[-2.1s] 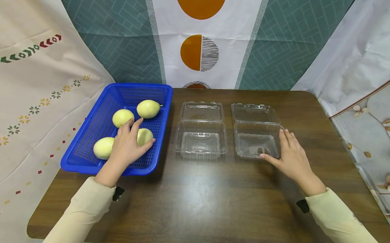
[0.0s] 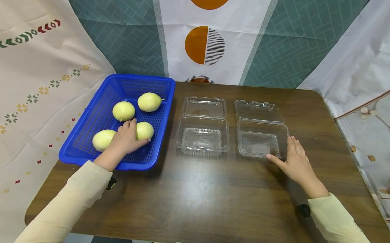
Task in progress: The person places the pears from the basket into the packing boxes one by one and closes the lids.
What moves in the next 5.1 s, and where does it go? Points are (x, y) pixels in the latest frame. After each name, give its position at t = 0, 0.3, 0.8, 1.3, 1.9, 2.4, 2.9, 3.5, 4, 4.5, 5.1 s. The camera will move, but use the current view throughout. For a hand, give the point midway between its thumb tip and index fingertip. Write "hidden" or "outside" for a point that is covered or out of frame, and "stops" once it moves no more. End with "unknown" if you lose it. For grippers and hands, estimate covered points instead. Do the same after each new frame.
pale yellow pear: (144, 131) (144, 131) (144, 131) (144, 132) (141, 129) (138, 123) (140, 117) (146, 106) (163, 98) (180, 94) (205, 95)
left hand: (139, 129) (140, 130) (142, 132) (140, 133) (137, 131) (135, 124) (136, 117) (143, 107) (161, 100) (178, 96) (203, 97)

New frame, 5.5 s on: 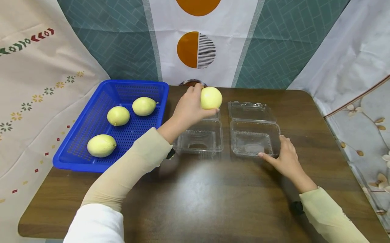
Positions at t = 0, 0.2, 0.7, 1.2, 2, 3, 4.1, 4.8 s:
pale yellow pear: (210, 99) (217, 102) (236, 111) (254, 123) (265, 134) (266, 142) stops
left hand: (209, 101) (216, 103) (234, 113) (252, 125) (262, 136) (265, 142) (268, 137) (267, 129)

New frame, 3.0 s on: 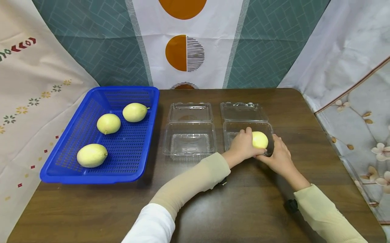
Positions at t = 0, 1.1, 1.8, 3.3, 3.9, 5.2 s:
left hand: (257, 142) (260, 136) (259, 129) (248, 114) (240, 109) (200, 99)

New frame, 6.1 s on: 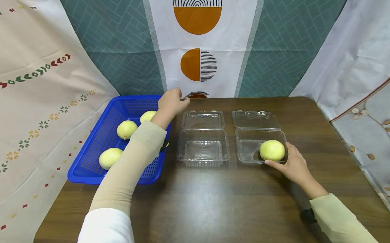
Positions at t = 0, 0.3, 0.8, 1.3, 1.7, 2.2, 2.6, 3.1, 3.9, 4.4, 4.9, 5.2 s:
pale yellow pear with stem: (149, 118) (149, 118) (149, 118) (149, 118) (149, 118) (149, 118) (149, 118) (149, 118) (158, 114) stops
left hand: (182, 99) (174, 100) (163, 100) (159, 103) (158, 105) (158, 109) (158, 112) (156, 114) (153, 118) stops

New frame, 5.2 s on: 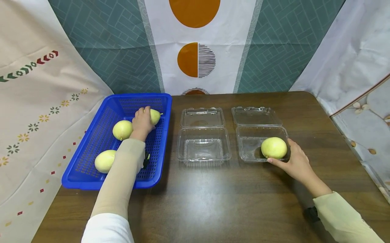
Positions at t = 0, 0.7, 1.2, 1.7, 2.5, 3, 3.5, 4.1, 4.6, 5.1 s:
pale yellow pear with stem: (153, 117) (151, 117) (150, 118) (149, 117) (148, 114) (148, 112) (146, 110) (148, 105) (150, 102) (154, 98)
left hand: (149, 117) (148, 118) (146, 118) (146, 118) (145, 116) (145, 114) (143, 112) (145, 106) (148, 104) (152, 99)

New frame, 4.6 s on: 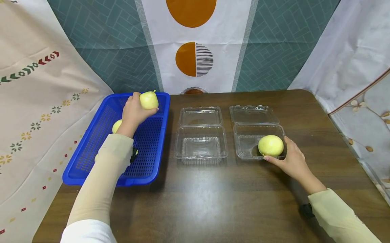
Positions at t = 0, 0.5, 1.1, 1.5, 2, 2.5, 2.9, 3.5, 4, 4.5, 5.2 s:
pale yellow pear with stem: (148, 101) (151, 97) (159, 95) (168, 92) (181, 94) (196, 98) (203, 100) (219, 108) (231, 116) (237, 123) (245, 131)
left hand: (146, 103) (150, 98) (158, 96) (167, 93) (181, 96) (195, 99) (203, 100) (218, 109) (230, 117) (236, 123) (244, 131)

